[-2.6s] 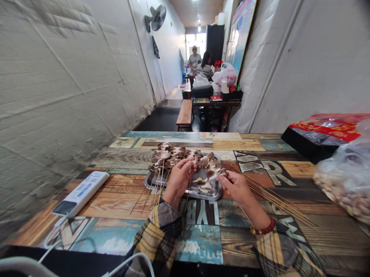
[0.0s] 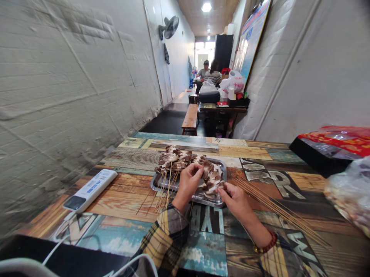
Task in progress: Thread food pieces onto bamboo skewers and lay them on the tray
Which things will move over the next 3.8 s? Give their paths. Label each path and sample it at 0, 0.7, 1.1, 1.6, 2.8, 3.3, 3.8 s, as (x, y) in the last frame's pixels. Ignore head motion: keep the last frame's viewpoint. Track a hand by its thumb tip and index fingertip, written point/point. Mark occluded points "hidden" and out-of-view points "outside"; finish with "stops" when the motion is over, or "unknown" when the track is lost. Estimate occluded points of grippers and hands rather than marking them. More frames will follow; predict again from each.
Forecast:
bamboo skewer with mushroom pieces: (213, 180) (210, 180) (212, 181) (232, 167) (223, 171) (243, 164) (241, 163)
left hand: (205, 169)/(204, 170) (203, 167)/(202, 170) (206, 169)/(204, 173) (211, 175)/(212, 174) (209, 172)/(208, 164) (208, 171)/(208, 167) (213, 159)/(215, 156)
right hand: (217, 189)/(220, 198) (216, 190)/(214, 195) (217, 191)/(217, 197) (234, 176)/(230, 179) (227, 180)/(224, 184) (244, 170)/(241, 175) (243, 170)/(239, 177)

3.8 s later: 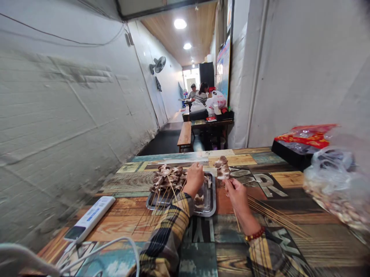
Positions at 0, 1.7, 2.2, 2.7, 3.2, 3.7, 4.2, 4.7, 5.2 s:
bamboo skewer with mushroom pieces: (223, 172) (225, 171) (225, 170) (216, 172) (223, 213) (220, 226) (221, 225) (221, 222) (219, 221)
oyster mushroom piece: hidden hidden hidden (189, 178) (196, 196) (203, 199) (205, 193) (205, 199) (204, 197)
left hand: (202, 172)/(204, 169) (199, 168)/(203, 168) (197, 161)/(202, 157) (192, 169)/(192, 161) (196, 194)/(192, 187) (202, 199)/(202, 195) (205, 195)/(205, 191) (205, 197)/(205, 193) (204, 196)/(203, 189)
right hand: (224, 178)/(224, 185) (226, 178)/(226, 184) (226, 177)/(226, 183) (221, 182)/(218, 185) (227, 228)/(225, 233) (226, 240)/(222, 245) (225, 236)/(222, 239) stops

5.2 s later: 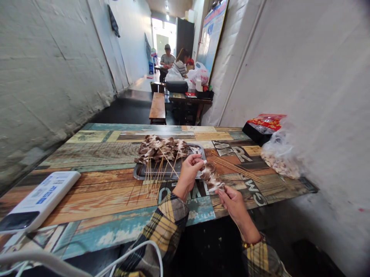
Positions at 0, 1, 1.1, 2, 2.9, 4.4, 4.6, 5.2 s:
left hand: (206, 161)/(201, 157) (208, 165)/(201, 158) (208, 166)/(202, 160) (204, 160)/(208, 164) (210, 167)/(209, 166) (205, 161)/(204, 163) stops

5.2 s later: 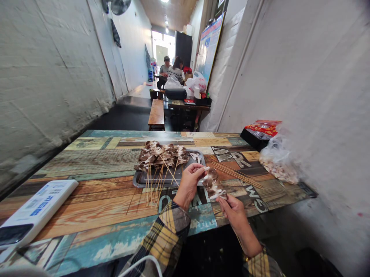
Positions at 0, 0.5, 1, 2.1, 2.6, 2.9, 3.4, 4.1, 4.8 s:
left hand: (207, 169)/(204, 168) (209, 171)/(207, 170) (209, 172)/(207, 173) (207, 169)/(205, 170) (208, 170)/(207, 171) (209, 171)/(208, 172) (209, 170)/(209, 170) (208, 169)/(206, 174) (210, 171)/(207, 179)

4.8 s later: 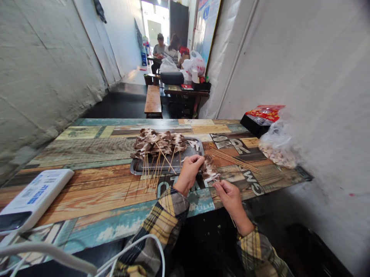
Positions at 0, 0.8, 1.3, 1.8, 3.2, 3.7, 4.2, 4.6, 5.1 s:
bamboo skewer with mushroom pieces: (212, 172) (213, 161) (203, 137) (176, 142) stops
left hand: (207, 158)/(205, 165) (198, 152)/(199, 153) (194, 168)/(200, 166) (168, 166)/(171, 167) (190, 166)/(192, 168) (188, 172)/(188, 176) (190, 177)/(191, 178) (217, 198)/(217, 197) (223, 172)/(226, 172)
right hand: (216, 184)/(214, 190) (220, 179)/(217, 180) (206, 150)/(206, 153) (174, 147)/(174, 153) (191, 162)/(188, 159) (197, 146)/(192, 146) unknown

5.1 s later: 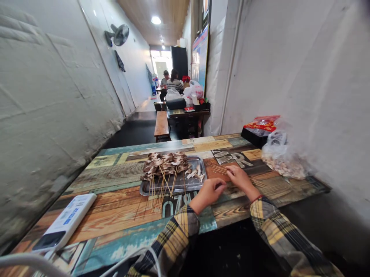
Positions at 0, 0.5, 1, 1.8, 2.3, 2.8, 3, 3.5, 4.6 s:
bare bamboo skewer: hidden hidden hidden hidden (218, 164) (218, 185) (219, 183) (216, 185) (214, 191)
left hand: (222, 188)/(226, 188) (208, 180)/(212, 180) (206, 183)/(206, 187) (207, 184)/(208, 184) (191, 169)/(194, 167) (199, 173)/(199, 175) (200, 173)/(201, 174) (198, 166)/(198, 166) (197, 167)/(196, 167)
right hand: (228, 172)/(224, 169) (225, 168)/(225, 170) (203, 165)/(202, 166) (195, 168)/(195, 169) (212, 157)/(209, 156) (209, 166)/(209, 169) (209, 166)/(208, 169) (207, 172)/(204, 175) (204, 178)/(197, 174)

